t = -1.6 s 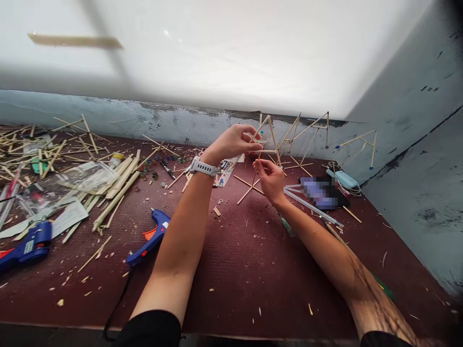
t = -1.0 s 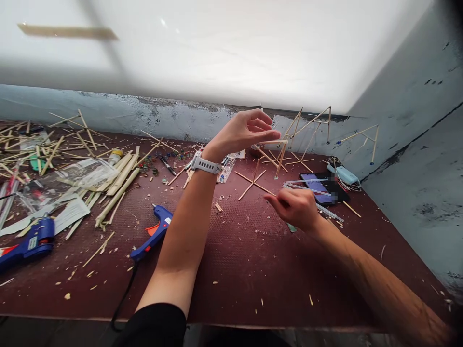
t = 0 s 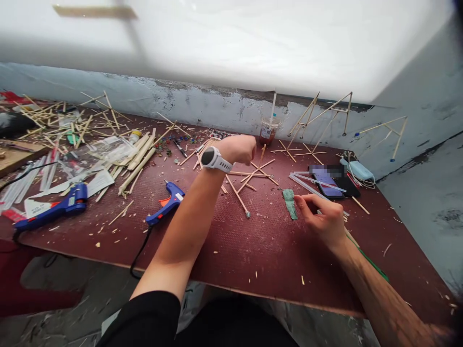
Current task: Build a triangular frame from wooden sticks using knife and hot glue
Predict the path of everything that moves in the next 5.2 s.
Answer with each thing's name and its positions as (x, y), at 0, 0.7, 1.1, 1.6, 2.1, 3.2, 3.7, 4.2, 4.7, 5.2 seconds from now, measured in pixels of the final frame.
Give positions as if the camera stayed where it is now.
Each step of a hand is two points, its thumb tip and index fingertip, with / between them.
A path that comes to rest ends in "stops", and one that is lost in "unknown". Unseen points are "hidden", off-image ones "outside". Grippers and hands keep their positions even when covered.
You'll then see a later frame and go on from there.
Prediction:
A-shaped wooden stick frame: (236, 188) (240, 193) (310, 182) (325, 155) (290, 120) (327, 171) (282, 223) (262, 228) (270, 206) (263, 202)
green utility knife: (373, 264) (373, 264) (373, 264) (373, 264) (373, 264) (373, 264) (373, 264) (345, 242) (343, 247) (300, 232)
short wooden stick: (250, 187) hidden hidden hidden hidden hidden (296, 222) (273, 208) (281, 209) (272, 211)
left hand: (246, 165)/(250, 164) (250, 176)/(251, 178) (304, 182)/(304, 191) (311, 177)/(308, 165) (284, 148)/(283, 132) (300, 177)/(296, 175) (280, 213)/(282, 213) (272, 221)/(268, 218) (276, 221)/(274, 223) (271, 218)/(272, 220)
right hand: (295, 200)/(297, 205) (301, 196)/(300, 195) (297, 199)/(294, 192) (329, 172)/(325, 169) (296, 133)/(294, 138) (333, 173)/(321, 176) (332, 212)/(317, 208) (345, 253)/(351, 241) (338, 253)/(339, 243) (293, 244)/(297, 222)

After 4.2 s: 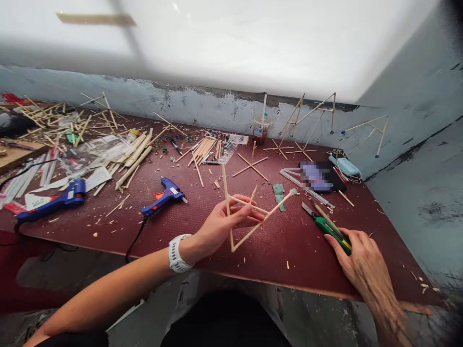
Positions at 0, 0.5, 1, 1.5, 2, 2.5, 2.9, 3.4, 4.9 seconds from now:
A-shaped wooden stick frame: (246, 212) (254, 194) (248, 190) (247, 194) (248, 194) (251, 197) (250, 197) (250, 196) (240, 202)
green utility knife: (330, 231) (327, 235) (282, 218) (273, 218) (272, 220) (274, 219) stops
short wooden stick: (254, 193) (264, 195) (256, 198) (265, 196) (267, 197) (267, 196) (267, 196) (268, 195) (263, 198)
left hand: (254, 206)/(253, 205) (260, 207)/(259, 211) (256, 205)/(257, 207) (255, 206)/(257, 214) (255, 206)/(256, 215) (256, 205)/(258, 212) (256, 204)/(258, 213) (258, 203)/(258, 213) (259, 207)/(260, 218)
right hand: (328, 240)/(336, 231) (321, 240)/(324, 232) (275, 228)/(278, 208) (265, 225)/(266, 208) (265, 224)/(267, 209) (264, 222)/(271, 207) (264, 222)/(271, 206) (265, 221)/(272, 206) (269, 222)/(267, 210)

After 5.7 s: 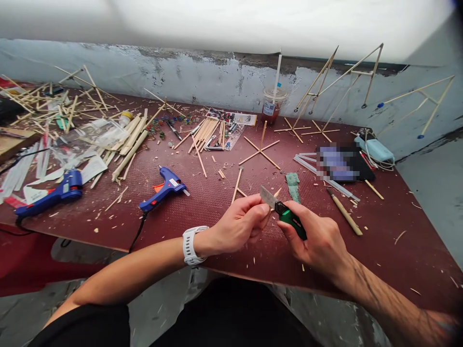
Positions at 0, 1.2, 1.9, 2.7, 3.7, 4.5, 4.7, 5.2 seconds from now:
A-shaped wooden stick frame: (242, 192) (242, 192) (242, 192) (242, 192) (252, 204) (255, 222) stops
green utility knife: (289, 217) (318, 188) (294, 226) (321, 188) (308, 199) stops
small blue hot glue gun: (167, 186) (167, 186) (167, 186) (167, 186) (167, 186) (169, 185) (167, 184) (199, 218)
short wooden stick: (276, 194) (273, 209) (280, 206) (279, 216) (289, 204) (281, 206) (282, 205) (280, 213)
left hand: (273, 203)/(260, 217) (272, 223)/(253, 234) (276, 221)/(265, 232) (272, 229)/(263, 236) (237, 203)/(227, 204) (172, 198)/(159, 185) (167, 194)/(161, 186) (199, 229)/(202, 235)
right hand: (282, 222)/(282, 206) (313, 189)/(316, 177) (286, 233)/(280, 225) (308, 190)/(314, 189) (293, 209)/(286, 206) (286, 213)/(285, 209) (288, 211)/(285, 210) (286, 216)/(283, 214)

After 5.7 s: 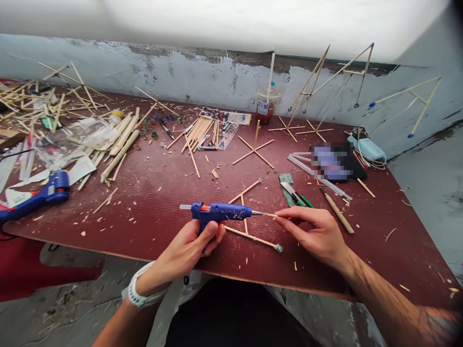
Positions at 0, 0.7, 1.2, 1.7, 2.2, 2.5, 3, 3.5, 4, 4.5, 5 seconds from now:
A-shaped wooden stick frame: (245, 224) (245, 224) (245, 224) (245, 224) (237, 215) (235, 210) stops
small blue hot glue gun: (217, 213) (218, 211) (218, 212) (154, 185) (155, 188) stops
short wooden stick: (271, 215) (270, 214) (277, 213) (277, 202) (262, 203) (254, 211) stops
left hand: (220, 220)/(220, 239) (222, 218)/(220, 236) (220, 219)/(220, 233) (155, 198)/(147, 186) (233, 236)/(233, 213) (232, 230)/(231, 213) (231, 230)/(230, 212) (231, 230)/(229, 212) (231, 229)/(229, 212) (231, 229)/(230, 212) (232, 230)/(229, 207)
right hand: (280, 221)/(274, 218) (279, 220)/(274, 218) (281, 218)/(278, 217) (283, 207)/(279, 206) (269, 206)/(266, 208) (260, 212)/(258, 214) (261, 214)/(256, 215) (260, 214)/(255, 215) (260, 214)/(255, 214) (260, 214)/(254, 215) (259, 215)/(254, 212)

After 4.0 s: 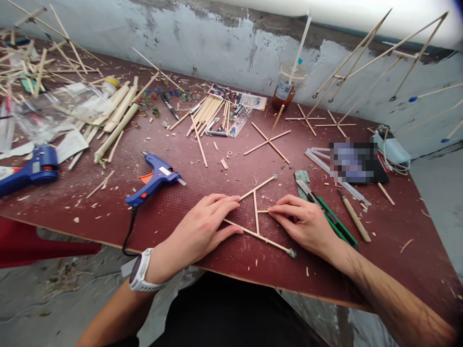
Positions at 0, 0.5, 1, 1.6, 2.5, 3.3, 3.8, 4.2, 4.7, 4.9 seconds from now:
A-shaped wooden stick frame: (255, 213) (255, 213) (256, 213) (261, 224) (299, 212) (292, 203) (288, 197) (292, 202) stops
short wooden stick: (263, 212) (262, 212) (263, 212) (271, 220) hidden (300, 210) (300, 200) (296, 206) stops
left hand: (242, 229)/(240, 210) (242, 229)/(241, 209) (242, 229)/(241, 204) (236, 211)/(230, 204) (271, 183)/(270, 171) (289, 222)/(283, 210) (287, 213)/(279, 207) (290, 222)/(283, 213) stops
right hand: (273, 213)/(267, 213) (273, 213)/(265, 214) (273, 215)/(266, 210) (290, 200)/(280, 186) (294, 212)/(286, 210) (282, 230)/(273, 229) (298, 220)/(299, 197) (298, 213)/(296, 204) (296, 214)/(293, 208) (297, 214)/(293, 209)

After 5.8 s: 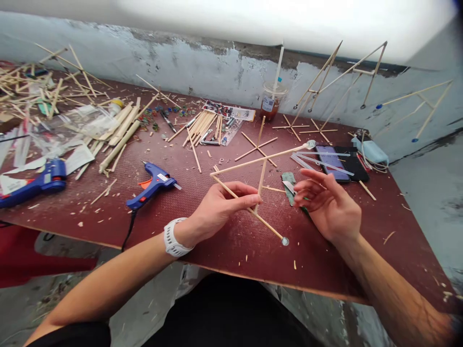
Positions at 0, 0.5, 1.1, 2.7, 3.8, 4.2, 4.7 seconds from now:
A-shaped wooden stick frame: (260, 184) (256, 184) (260, 193) (252, 175) (282, 175) stops
short wooden stick: (273, 189) (268, 190) (272, 202) (264, 178) (279, 195) (277, 195) (275, 196)
left hand: (263, 199)/(258, 197) (256, 197)/(253, 194) (260, 207)/(256, 204) (253, 189)/(250, 185) (255, 194)/(253, 190) (251, 190)/(252, 187) (252, 191)/(252, 186)
right hand: (325, 174)/(298, 174) (462, 133)/(420, 167) (327, 196)/(326, 153) (346, 177)/(340, 172) (307, 194)/(305, 187) (305, 197)/(303, 188) (304, 198)/(302, 189)

